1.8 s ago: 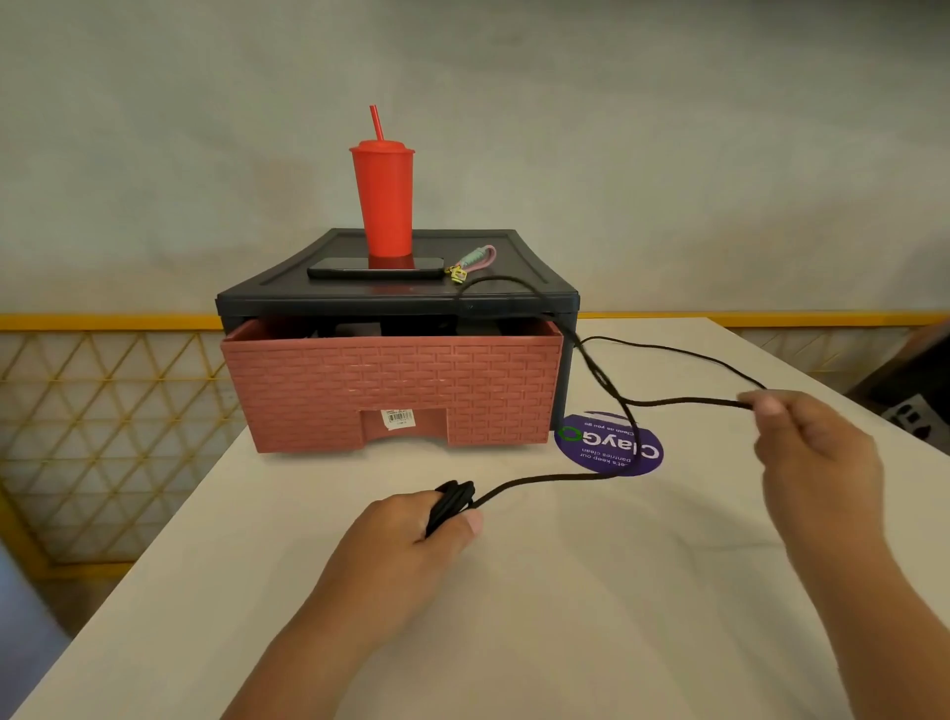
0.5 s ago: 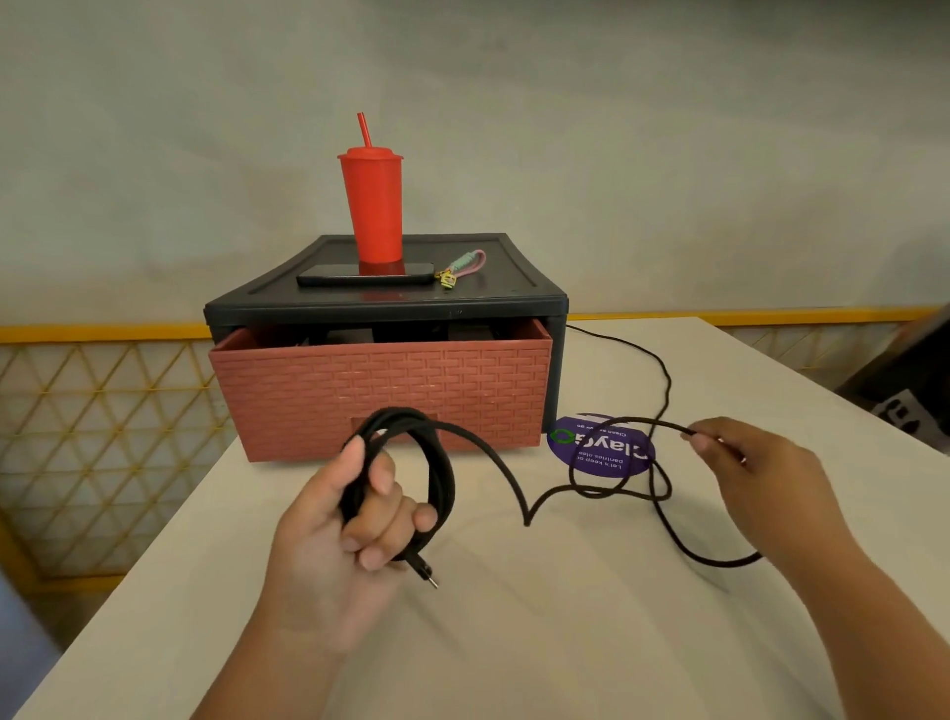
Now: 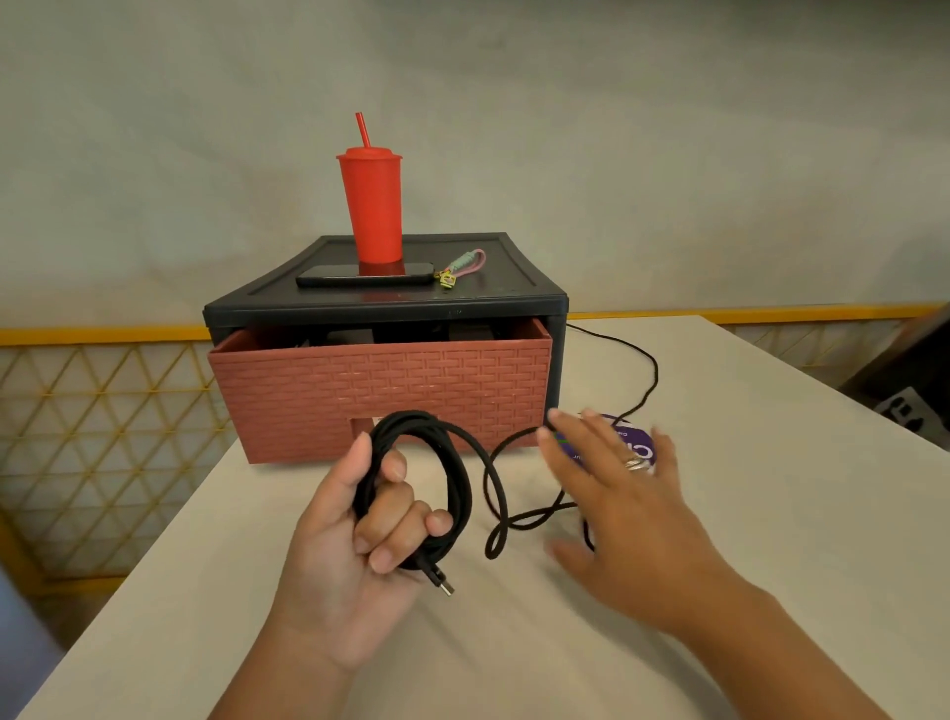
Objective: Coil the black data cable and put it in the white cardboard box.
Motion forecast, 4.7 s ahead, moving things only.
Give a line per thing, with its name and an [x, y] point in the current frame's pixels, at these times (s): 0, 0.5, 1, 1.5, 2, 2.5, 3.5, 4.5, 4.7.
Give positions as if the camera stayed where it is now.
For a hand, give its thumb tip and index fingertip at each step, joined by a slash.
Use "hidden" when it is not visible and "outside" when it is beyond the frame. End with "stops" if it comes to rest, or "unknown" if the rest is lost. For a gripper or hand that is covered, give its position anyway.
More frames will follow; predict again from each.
black data cable: [451, 468] [477, 471] [436, 458] [437, 483] [479, 538] [482, 537] [497, 504] [438, 468] [416, 459]
left hand: [379, 446]/[394, 482] [406, 432]/[453, 476] [345, 440]/[387, 406] [467, 501]/[463, 444] [516, 568]/[477, 576] [506, 545]/[498, 591] [485, 527]/[472, 587] [444, 501]/[454, 524] [423, 480]/[422, 510]
right hand: [549, 567]/[544, 451] [569, 453]/[553, 467] [440, 587]/[429, 547] [485, 596]/[468, 606] [554, 519]/[542, 503] [539, 506]/[532, 519] [625, 637]/[566, 641] [683, 409]/[668, 377] [738, 409]/[684, 376]

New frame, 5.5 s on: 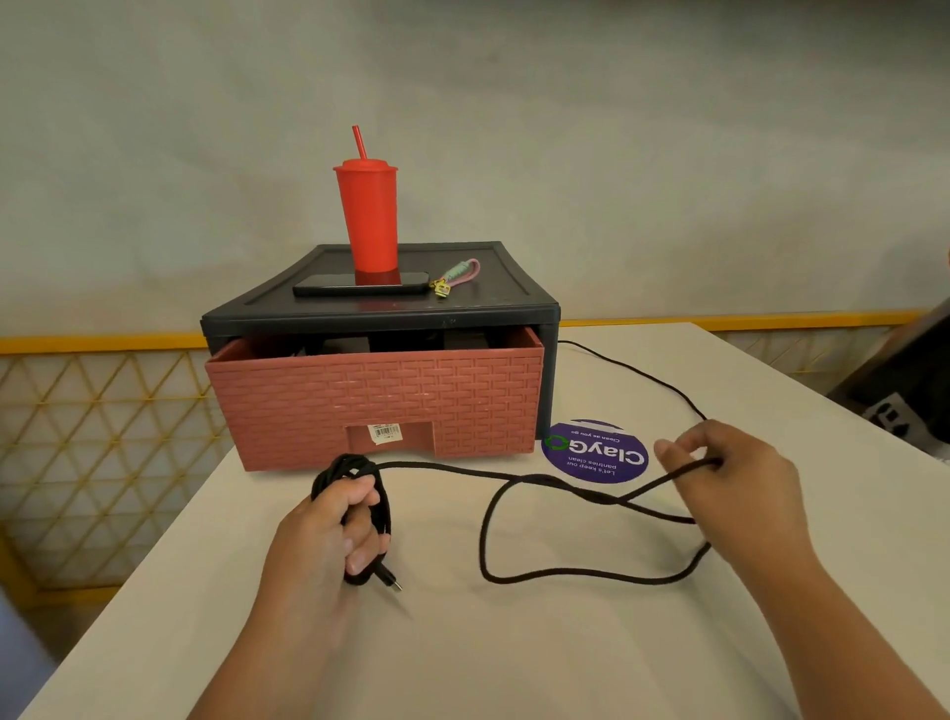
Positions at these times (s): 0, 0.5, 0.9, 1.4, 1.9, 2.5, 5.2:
black data cable: [371, 478] [435, 486] [466, 517] [363, 458] [271, 457] [317, 462] [225, 503]
left hand: [370, 479]/[375, 503] [499, 500]/[490, 528] [409, 482]/[431, 557] [312, 441]/[350, 456] [211, 446]/[270, 446] [292, 446]/[306, 492] [118, 490]/[137, 520]
right hand: [661, 435]/[669, 457] [607, 465]/[594, 506] [718, 417]/[692, 463] [769, 459]/[772, 444] [861, 494]/[876, 474] [832, 458]/[829, 459] [827, 493]/[814, 460]

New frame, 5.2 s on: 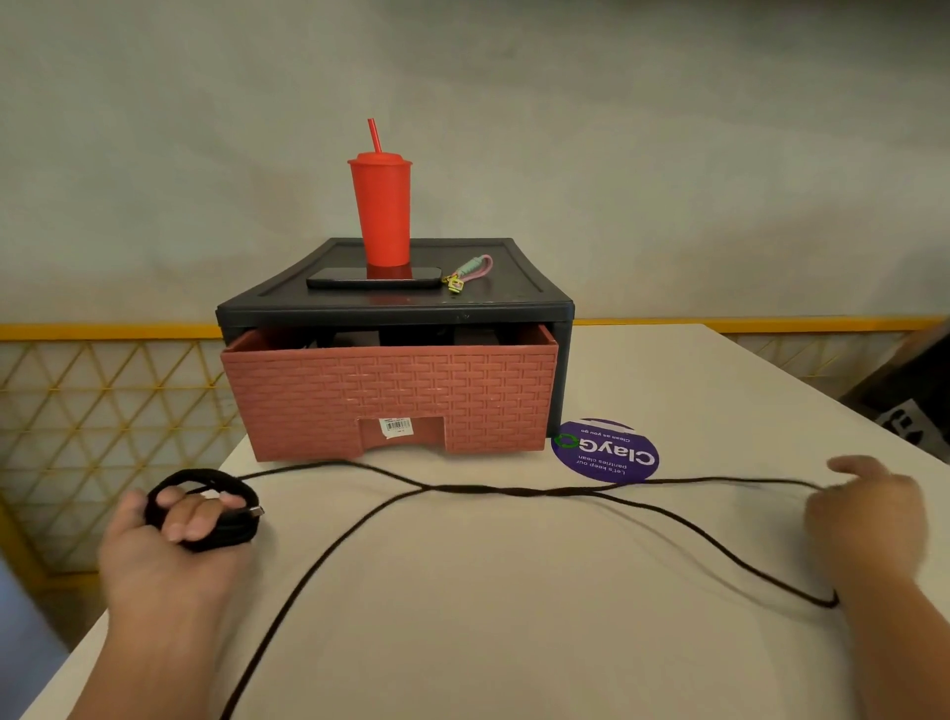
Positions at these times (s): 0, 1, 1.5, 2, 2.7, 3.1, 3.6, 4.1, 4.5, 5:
black data cable: [240, 493] [217, 512] hidden hidden [513, 513] [420, 518] [437, 476] [499, 536] [533, 519] [534, 513]
left hand: [135, 477]/[154, 507] [120, 516]/[142, 519] unknown
right hand: [842, 499]/[829, 465] [770, 478]/[757, 470] unknown

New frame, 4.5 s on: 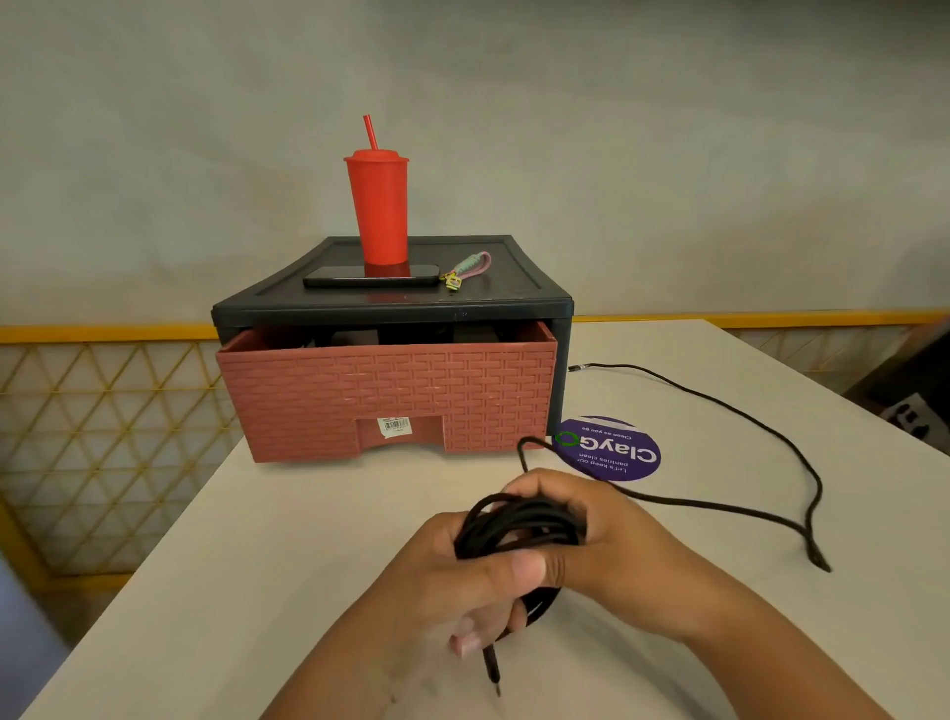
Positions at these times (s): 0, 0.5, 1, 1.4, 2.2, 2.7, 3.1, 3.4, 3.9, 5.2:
black data cable: [531, 520] [533, 513] [539, 503] [532, 506] [471, 460] [404, 453] [346, 454] [362, 483] [339, 483] [461, 505]
left hand: [541, 570]/[517, 604] [577, 556]/[580, 612] [501, 478]/[516, 568] [479, 480]/[478, 555] [358, 465]/[431, 441] [459, 481]/[463, 490] [384, 441]/[408, 464] [336, 433]/[371, 452] [302, 438]/[341, 452] [492, 530]/[486, 532]
right hand: [499, 567]/[485, 520] [561, 509]/[534, 480] [524, 507]/[516, 504] [537, 482]/[556, 495] [528, 497]/[517, 500] [461, 576]/[432, 534] [482, 565]/[466, 550] [509, 531]/[517, 552] [478, 572]/[475, 584] [639, 421]/[631, 413]

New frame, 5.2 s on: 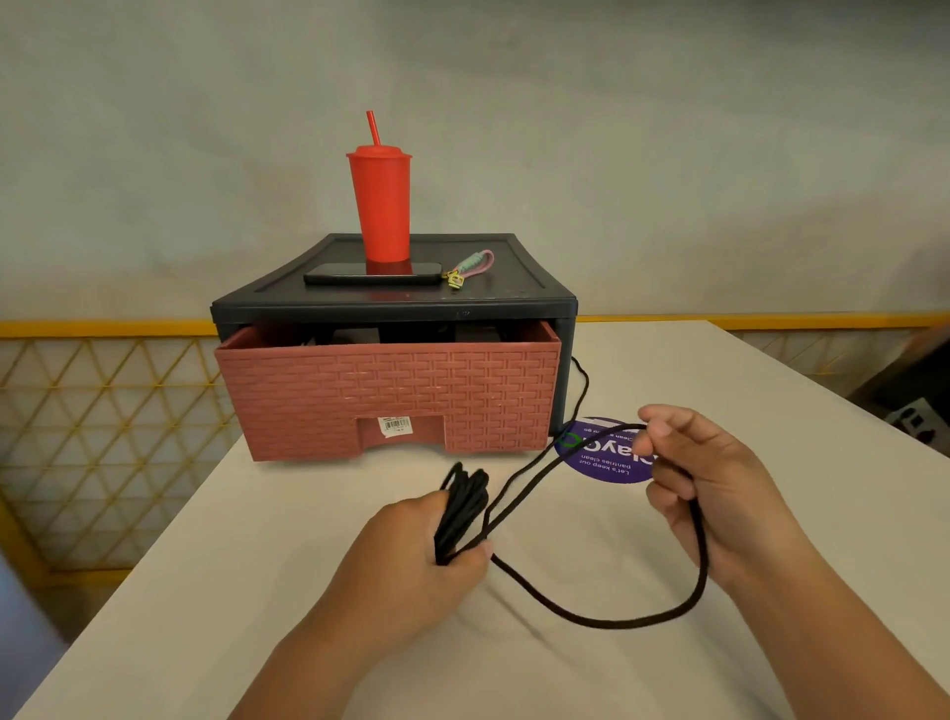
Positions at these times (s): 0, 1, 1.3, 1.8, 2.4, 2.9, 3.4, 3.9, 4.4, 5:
black data cable: [463, 508] [423, 437] [506, 497] [544, 518] [528, 522] [537, 493] [523, 496] [494, 479] [431, 458] [416, 466]
left hand: [495, 533]/[489, 535] [344, 434]/[383, 457] [477, 516]/[458, 543] [516, 506]/[517, 582] [523, 523]/[548, 565] [485, 484]/[478, 547] [437, 444]/[447, 520] [402, 442]/[412, 500] [328, 434]/[397, 407] [453, 473]/[469, 507]
right hand: [645, 424]/[637, 416] [706, 431]/[716, 432] [587, 478]/[599, 367] [544, 519]/[498, 462] [535, 517]/[499, 496] [526, 526]/[553, 538] [566, 475]/[562, 498] [522, 500]/[538, 525] [483, 565]/[483, 560] [463, 584]/[469, 573]

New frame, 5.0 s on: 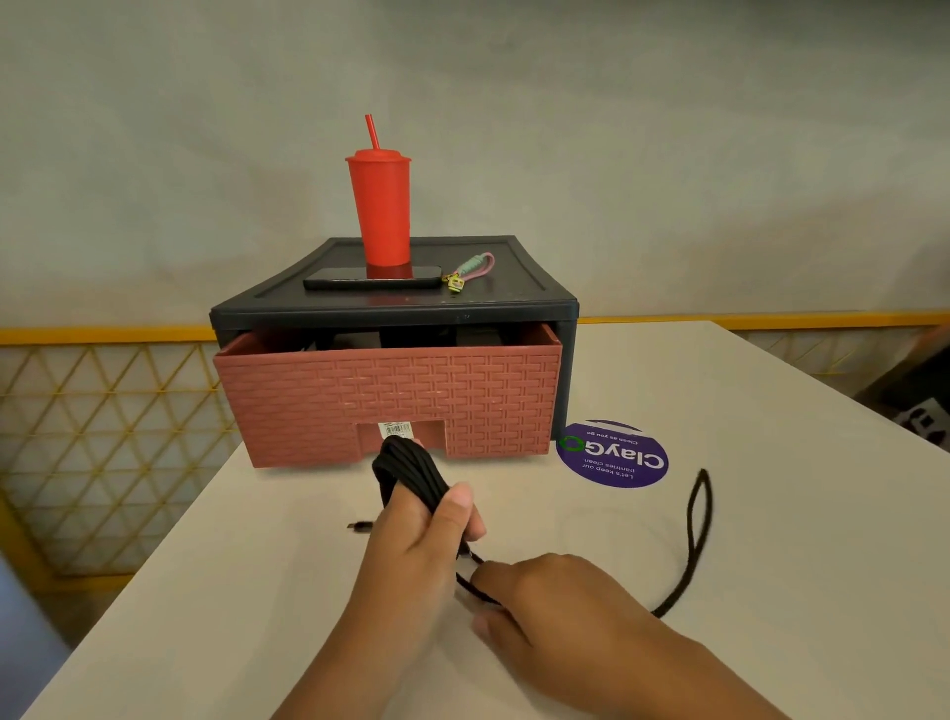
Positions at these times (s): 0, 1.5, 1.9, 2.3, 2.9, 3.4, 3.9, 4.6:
black data cable: [416, 472] [505, 538] [530, 519] [492, 494] [466, 481] [432, 475] [482, 508] [495, 523]
left hand: [453, 479]/[470, 515] [548, 586]/[542, 575] [486, 526]/[502, 558] [415, 445]/[439, 485] [373, 449]/[385, 423] [492, 517]/[490, 519] [522, 556]/[513, 535] [529, 560]/[511, 522]
right hand: [465, 593]/[471, 581] [543, 500]/[564, 530] [572, 480]/[577, 486] [555, 483]/[530, 502] [487, 563]/[466, 571] [479, 617]/[439, 585] [514, 592]/[496, 607] [589, 554]/[570, 588]

